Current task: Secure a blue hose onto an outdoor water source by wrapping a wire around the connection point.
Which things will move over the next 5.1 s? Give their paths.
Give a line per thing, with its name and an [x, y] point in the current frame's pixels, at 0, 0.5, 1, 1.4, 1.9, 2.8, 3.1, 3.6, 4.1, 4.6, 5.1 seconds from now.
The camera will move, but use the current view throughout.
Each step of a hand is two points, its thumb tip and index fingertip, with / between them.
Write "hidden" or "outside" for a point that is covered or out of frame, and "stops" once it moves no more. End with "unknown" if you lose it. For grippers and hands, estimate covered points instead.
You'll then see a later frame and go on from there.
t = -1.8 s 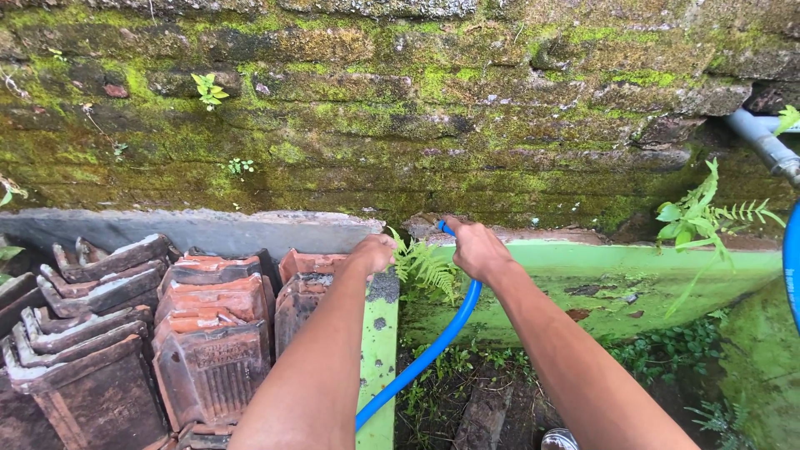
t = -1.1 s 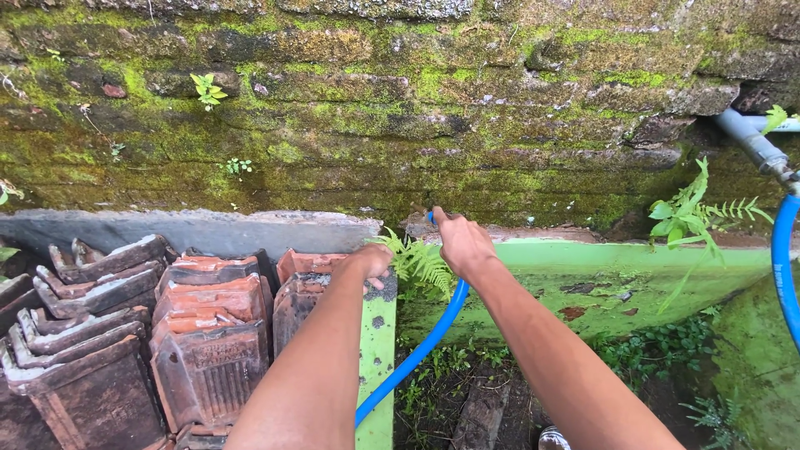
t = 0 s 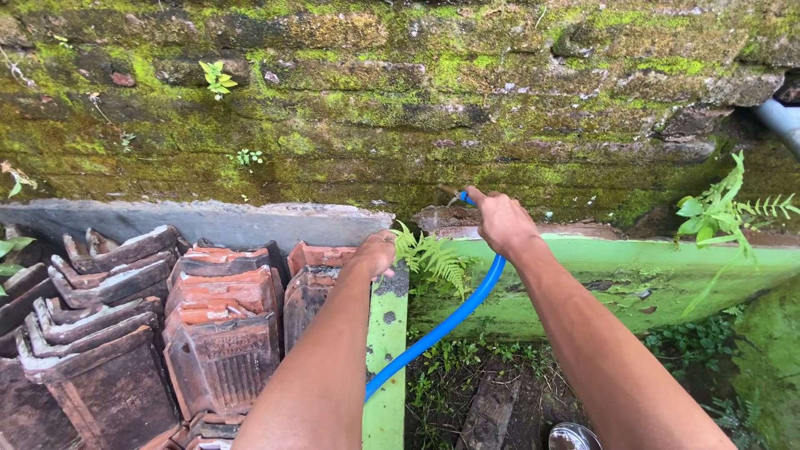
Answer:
left hand: [387, 254]/[393, 239] [387, 249]/[392, 249] [392, 269]/[389, 257] [404, 271]/[399, 250] [413, 269]/[404, 262] [399, 281]/[403, 262] [406, 274]/[409, 264] [400, 258]/[401, 250] [399, 255]/[389, 247] [401, 247]/[398, 240] [397, 245]/[398, 234]
right hand: [497, 223]/[470, 186] [488, 225]/[462, 183] [476, 220]/[448, 179] [474, 229]/[445, 187] [475, 240]/[446, 198] [471, 242]/[446, 199] [470, 243]/[447, 203] stops

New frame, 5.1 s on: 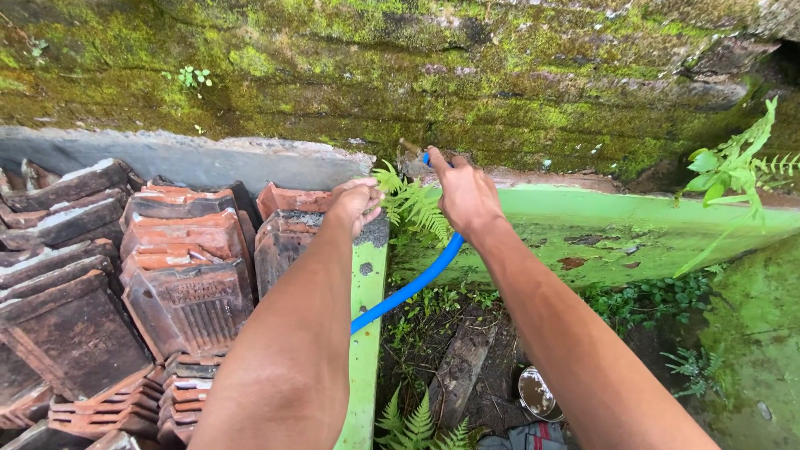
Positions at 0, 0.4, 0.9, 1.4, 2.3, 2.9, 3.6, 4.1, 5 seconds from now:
blue hose: [416, 286] [417, 279] [412, 287] [410, 288] [415, 289] [413, 289] [415, 288] [436, 281] [429, 291]
left hand: [377, 193]/[379, 181] [378, 180]/[380, 173] [370, 201]/[374, 201] [357, 185]/[365, 189] [357, 192]/[361, 192] [376, 227]/[375, 226] [379, 228]/[380, 227] [425, 221]/[404, 222] [385, 211]/[385, 217]
right hand: [462, 195]/[433, 149] [468, 182]/[437, 140] [478, 189]/[441, 142] [475, 188]/[441, 146] [460, 197]/[445, 158] [464, 191]/[442, 152] [449, 189]/[434, 150] [456, 192]/[443, 155] [462, 198]/[444, 158]

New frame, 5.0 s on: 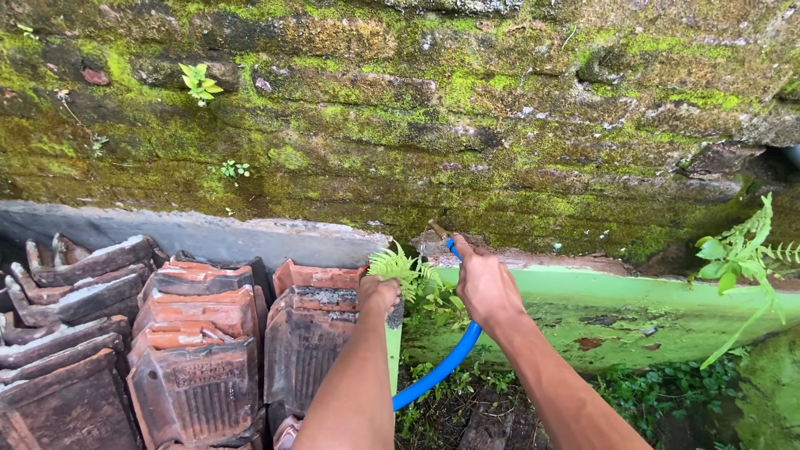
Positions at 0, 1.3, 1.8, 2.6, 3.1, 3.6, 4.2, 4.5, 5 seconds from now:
blue hose: [445, 369] [432, 363] [427, 365] [425, 359] [419, 360] [419, 359] [431, 360] stops
left hand: [398, 278]/[398, 284] [372, 258]/[375, 266] [369, 261]/[375, 265] [391, 307]/[388, 310] [365, 266]/[369, 274] [375, 277]/[375, 283] [371, 278]/[372, 282] [374, 278]/[371, 279] [386, 279]/[376, 283]
right hand: [477, 274]/[459, 234] [470, 260]/[455, 220] [469, 259]/[453, 222] [455, 251]/[456, 228] [458, 249]/[451, 226] [468, 252]/[450, 221] [488, 256]/[477, 225] [482, 255]/[470, 228] [483, 257]/[470, 224]

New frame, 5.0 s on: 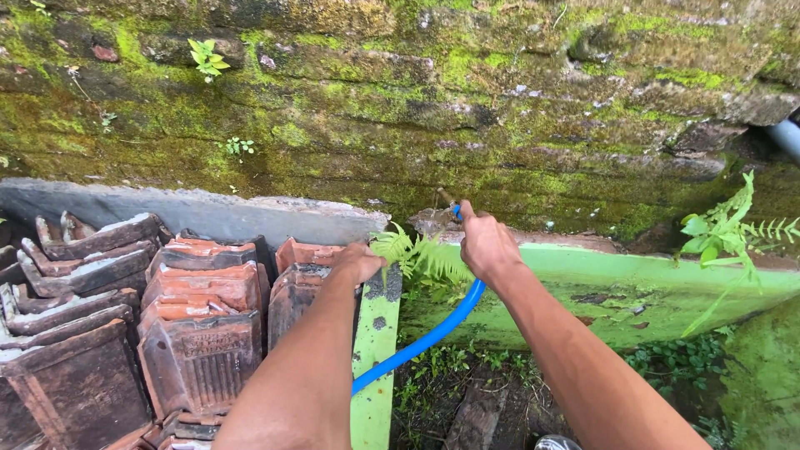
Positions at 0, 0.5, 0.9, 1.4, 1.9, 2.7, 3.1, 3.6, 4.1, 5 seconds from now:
left hand: [388, 263]/[379, 268] [402, 278]/[395, 257] [379, 272]/[372, 263] [394, 260]/[399, 259] [391, 258]/[396, 257] [383, 271]/[376, 264] [380, 278]/[375, 268] [376, 276]/[369, 266] [379, 272]/[376, 265] [372, 267]/[372, 262]
right hand: [482, 239]/[470, 207] [473, 240]/[462, 202] [470, 241]/[458, 211] [463, 242]/[454, 207] [471, 242]/[455, 210] [471, 243]/[454, 208] [468, 245]/[452, 214] [463, 240]/[449, 207] [464, 244]/[449, 213] [471, 246]/[453, 213]

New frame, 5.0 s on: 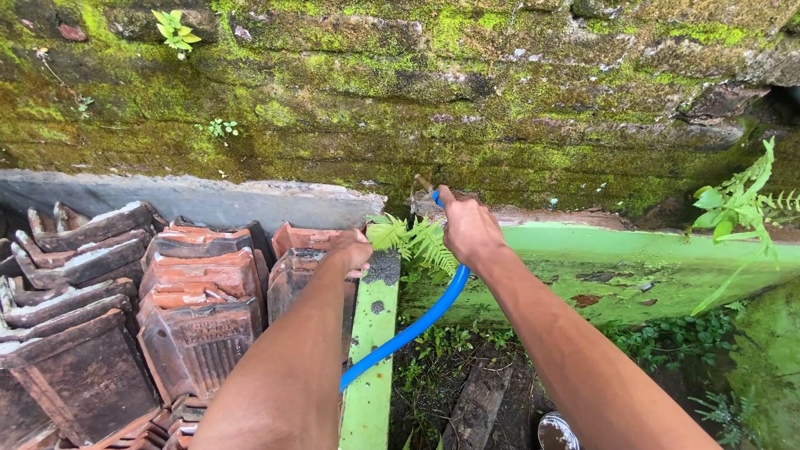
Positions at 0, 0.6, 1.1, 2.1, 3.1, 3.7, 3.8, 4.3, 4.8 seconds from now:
left hand: [368, 250]/[367, 244] [368, 258]/[371, 261] [363, 250]/[368, 257] [370, 259]/[369, 247] [377, 256]/[381, 254] [370, 251]/[380, 254] [368, 248]/[379, 251] [369, 236]/[375, 230] [372, 233]/[372, 231]
right hand: [466, 225]/[448, 191] [466, 227]/[450, 197] [457, 224]/[440, 185] [451, 222]/[434, 181] [447, 232]/[428, 190] [448, 232]/[433, 192] [450, 233]/[434, 191] [460, 233]/[442, 198] [453, 232]/[437, 198]

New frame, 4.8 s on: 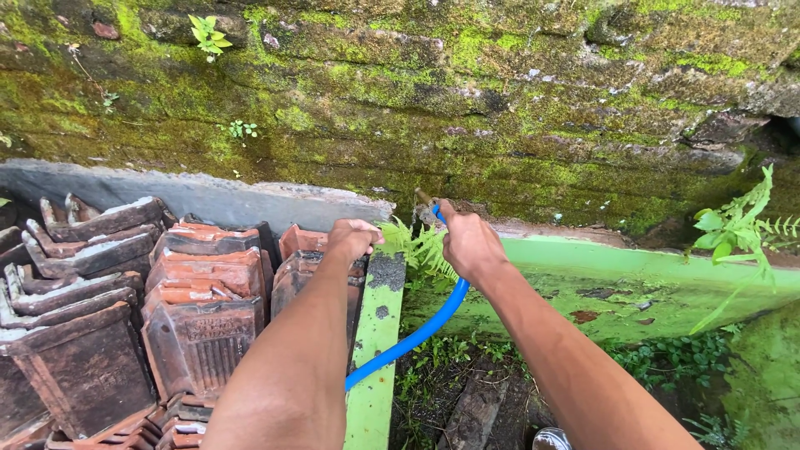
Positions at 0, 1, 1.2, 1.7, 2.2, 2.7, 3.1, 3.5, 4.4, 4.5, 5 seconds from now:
blue hose: [422, 334] [431, 328] [436, 326] [462, 327] [475, 328] [451, 332] [441, 336] [435, 338] [426, 336] stops
left hand: [381, 237]/[382, 235] [371, 239]/[373, 237] [381, 250]/[381, 252] [442, 255]/[432, 258] [434, 243]/[436, 241] [404, 242]/[404, 240] [393, 241]/[396, 241] [392, 238]/[396, 239] [381, 232]/[384, 233] stops
right hand: [462, 239]/[448, 205] [476, 233]/[469, 199] [476, 234]/[471, 199] [485, 248]/[480, 213] [495, 253]/[490, 214] [475, 243]/[468, 204] [466, 244]/[455, 202] [460, 244]/[444, 200] [462, 239]/[441, 195] stops

